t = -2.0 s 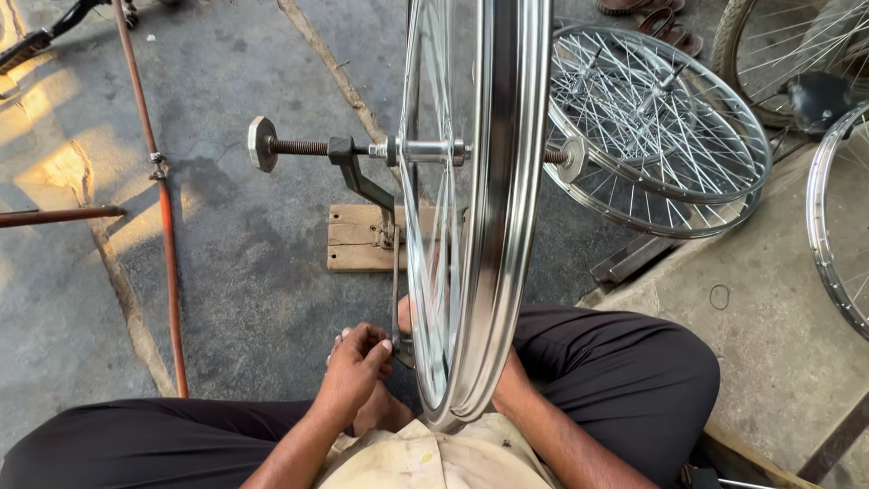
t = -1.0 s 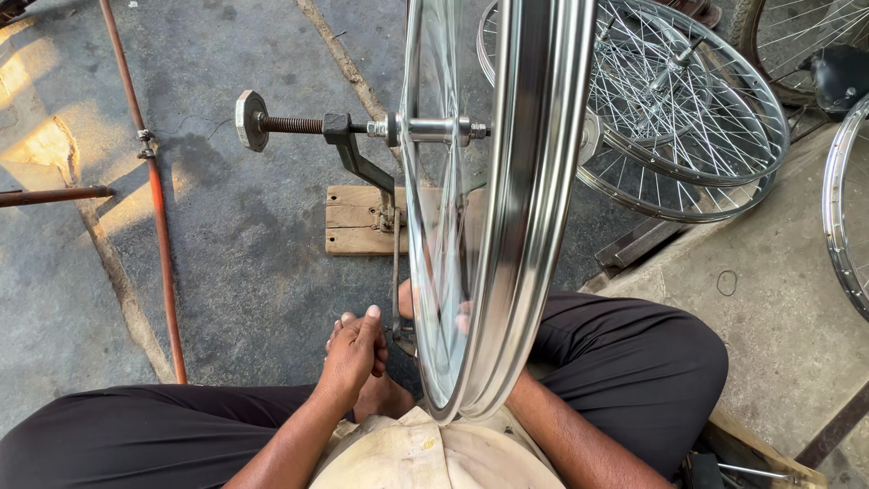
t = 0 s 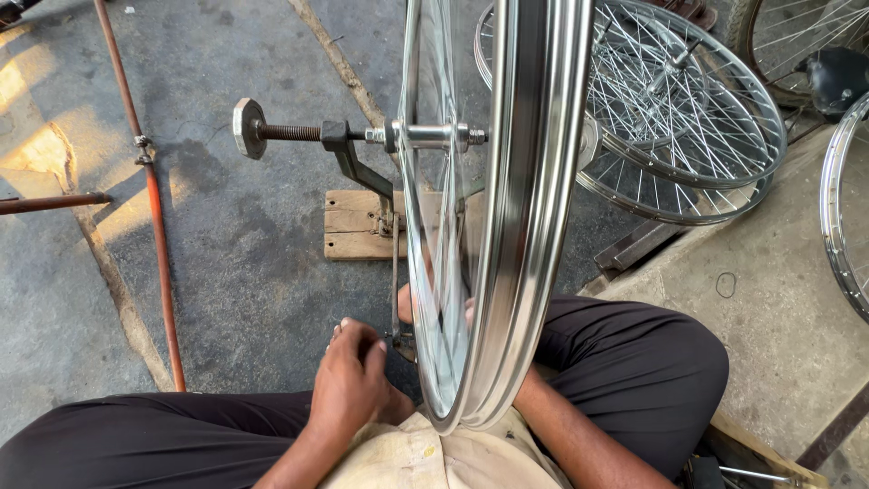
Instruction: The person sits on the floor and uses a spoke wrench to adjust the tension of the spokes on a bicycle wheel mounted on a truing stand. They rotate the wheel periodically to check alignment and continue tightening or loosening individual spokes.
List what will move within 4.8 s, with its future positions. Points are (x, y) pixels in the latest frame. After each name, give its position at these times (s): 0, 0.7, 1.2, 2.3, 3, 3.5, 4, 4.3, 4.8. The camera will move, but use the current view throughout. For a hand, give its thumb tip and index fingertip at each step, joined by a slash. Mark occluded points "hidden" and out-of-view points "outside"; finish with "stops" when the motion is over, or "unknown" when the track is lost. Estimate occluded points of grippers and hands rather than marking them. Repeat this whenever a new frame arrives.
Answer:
chrome spoked bicycle wheel: (490, 201) (494, 193) (492, 200) (498, 209) (504, 208) (507, 209) (506, 212) (510, 212) (513, 212)
small round metal spoke wrench: hidden hidden hidden hidden (480, 302) (438, 317) (435, 312) (439, 315) (446, 311)
left hand: (380, 342)/(373, 341) (418, 388)/(420, 361) (417, 387)/(420, 363) (418, 394)/(420, 369) (428, 406)/(425, 380) (418, 397)/(422, 370) stops
right hand: (463, 319)/(457, 315) (483, 127)/(486, 125) (481, 128)/(481, 140) (496, 314)/(493, 309) (482, 297)/(471, 290) (440, 312)/(434, 304) (430, 309)/(427, 306) (427, 319)/(422, 308) (426, 307)/(423, 308)

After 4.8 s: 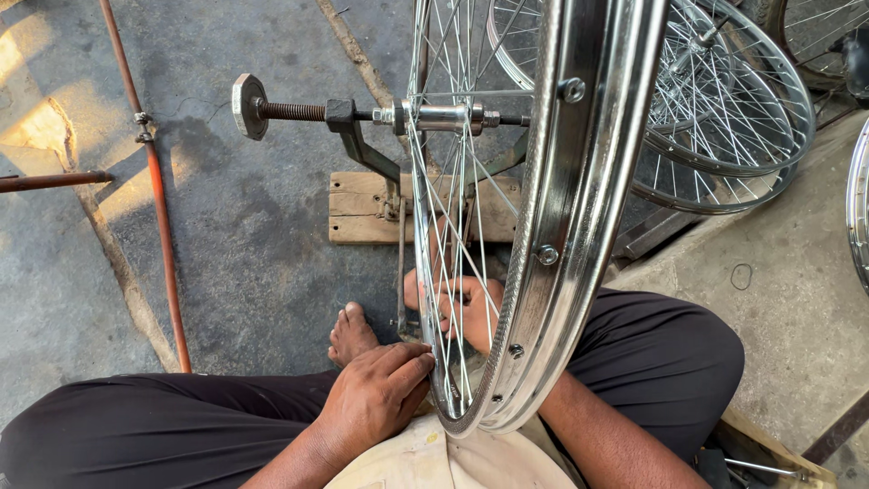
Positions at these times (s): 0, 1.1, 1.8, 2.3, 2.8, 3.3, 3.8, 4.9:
chrome spoked bicycle wheel: (524, 198) (498, 197) (499, 196) (503, 194) (499, 196) (510, 194) (519, 194) (509, 196)
small round metal spoke wrench: (452, 297) (418, 312) (422, 308) (422, 329) (420, 312) (411, 310) (421, 312) (417, 303)
left hand: (425, 384)/(428, 360) (421, 392)/(424, 367) (427, 310)/(418, 299) (422, 331)/(438, 322) (436, 323)/(419, 312) (400, 311)/(409, 293) (413, 314)/(415, 295) (422, 300)/(419, 295)
right hand: (432, 294)/(428, 294) (429, 315)/(415, 305) (456, 402)/(454, 367) (451, 405)/(452, 374) (449, 391)/(452, 373) (451, 418)/(458, 392) (455, 423)/(462, 401) (452, 421)/(457, 392)

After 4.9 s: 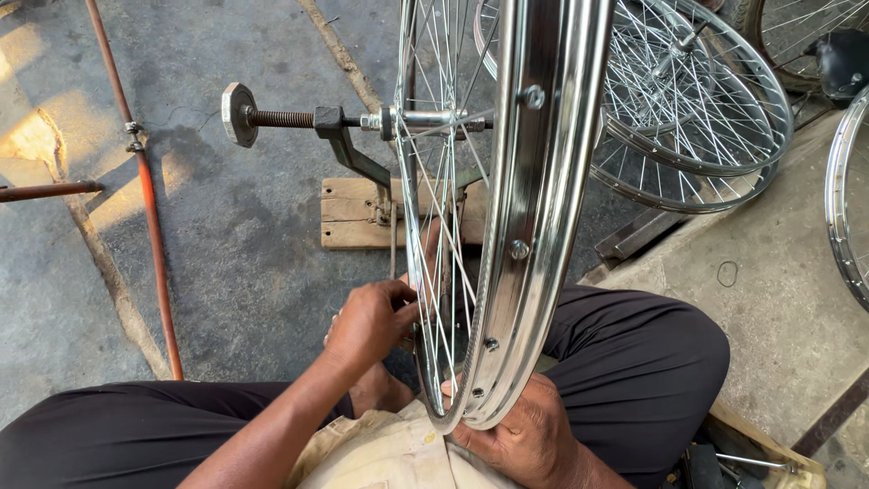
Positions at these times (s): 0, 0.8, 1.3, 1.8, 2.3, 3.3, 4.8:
chrome spoked bicycle wheel: (497, 198) (496, 200) (501, 202) (494, 202) (493, 201) (515, 206) (523, 207)
small round metal spoke wrench: (410, 307) (416, 324) (420, 337) (414, 309) (412, 305) (372, 291) (411, 319)
left hand: (415, 303)/(412, 299) (403, 284)/(393, 291) (424, 354)/(439, 337) (422, 321)/(420, 300) (419, 316)/(410, 299) (366, 289)/(374, 275) (406, 318)/(408, 302)
right hand: (446, 423)/(450, 393) (445, 422)/(449, 390) (458, 435)/(463, 402) (447, 413)/(449, 393) (445, 408)/(448, 386) (499, 446)/(493, 413) (452, 417)/(448, 380)

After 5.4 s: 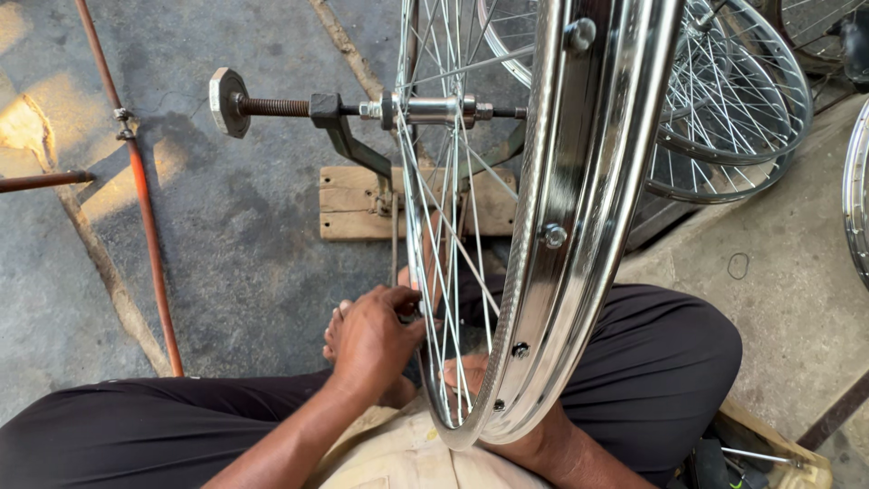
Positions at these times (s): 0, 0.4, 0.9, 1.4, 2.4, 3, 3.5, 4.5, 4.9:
chrome spoked bicycle wheel: (528, 196) (531, 197) (521, 195) (512, 195) (521, 192) (511, 189) (503, 190) (504, 194) (498, 195)
small round metal spoke wrench: (417, 308) (419, 322) (419, 321) (396, 279) (416, 304) (412, 274) (413, 293) (417, 305) (415, 291)
left hand: (421, 322)/(412, 298) (424, 329)/(433, 321) (424, 328)/(421, 323) (399, 280)/(403, 266) (418, 311)/(415, 292) (416, 280)/(426, 269) (418, 294)/(431, 284) (427, 316)/(437, 300) (424, 301)/(414, 287)
right hand: (450, 412)/(451, 375) (453, 422)/(452, 381) (447, 400)/(446, 363) (448, 416)/(453, 371) (448, 417)/(451, 380) (448, 420)/(453, 385) (452, 424)/(458, 391) stops

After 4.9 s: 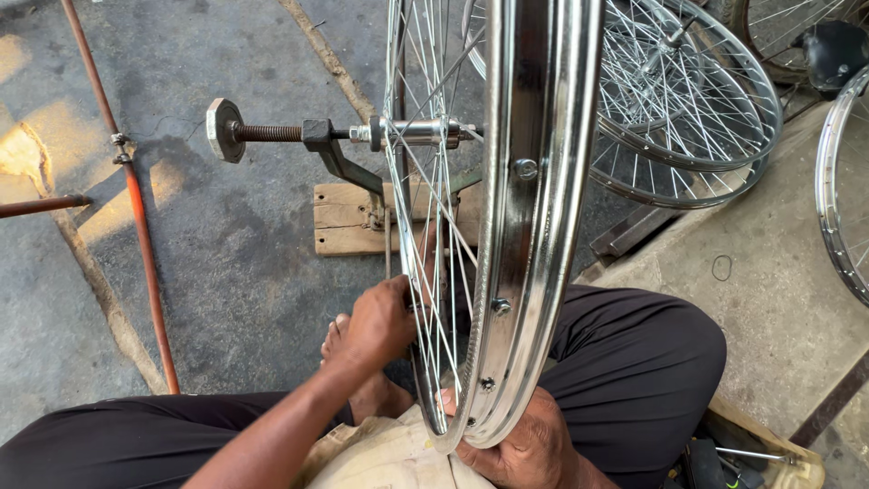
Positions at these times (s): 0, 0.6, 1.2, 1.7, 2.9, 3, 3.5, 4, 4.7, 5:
small round metal spoke wrench: (410, 303) (412, 313) (411, 307) (414, 309) (405, 282) (389, 269) (406, 297) (410, 304) stops
left hand: (419, 313)/(409, 299) (415, 311)/(421, 297) (411, 314)/(405, 302) (420, 315)/(409, 304) (398, 279)/(400, 263) (384, 268)/(387, 256) (409, 300)/(402, 291) (411, 311)/(410, 293) (416, 323)/(408, 305) (417, 316)/(408, 303)
right hand: (447, 438)/(453, 404) (450, 434)/(456, 398) (453, 435)/(455, 400) (453, 433)/(459, 400) (446, 433)/(455, 402) (445, 429)/(451, 398) (442, 418)/(440, 380) (444, 421)/(449, 381) stops

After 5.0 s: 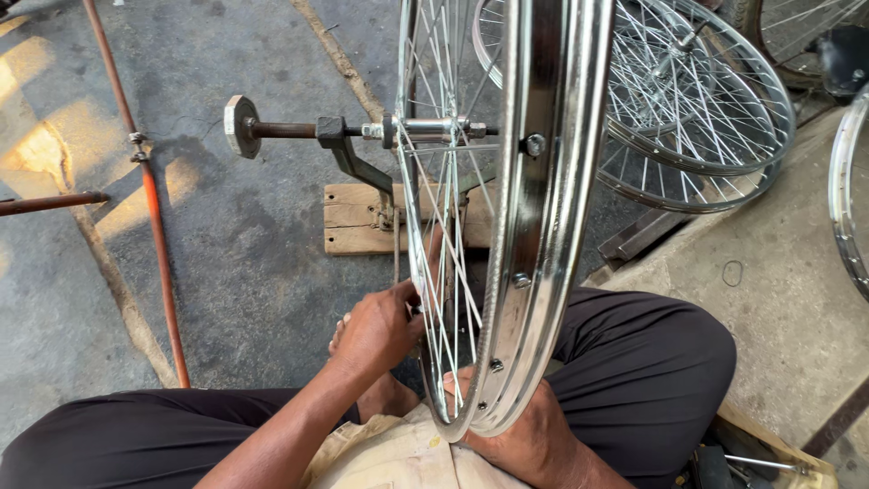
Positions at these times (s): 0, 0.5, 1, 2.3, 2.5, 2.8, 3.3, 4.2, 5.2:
small round metal spoke wrench: (417, 308) (421, 317) (420, 321) (425, 341) (425, 349) (423, 339) (422, 333) (371, 294) (374, 295)
left hand: (424, 316)/(415, 303) (429, 327)/(424, 287) (417, 331)/(421, 308) (424, 339)/(448, 327) (427, 352)/(447, 341) (425, 343)/(447, 332) (433, 345)/(444, 330) (375, 294)/(379, 279) (378, 294)/(379, 278)
right hand: (446, 420)/(452, 385) (453, 424)/(457, 393) (451, 424)/(456, 393) (453, 433)/(461, 403) (461, 438)/(465, 409) (453, 432)/(461, 397) (448, 430)/(454, 397) (450, 403)/(445, 365) (452, 432)/(464, 401)

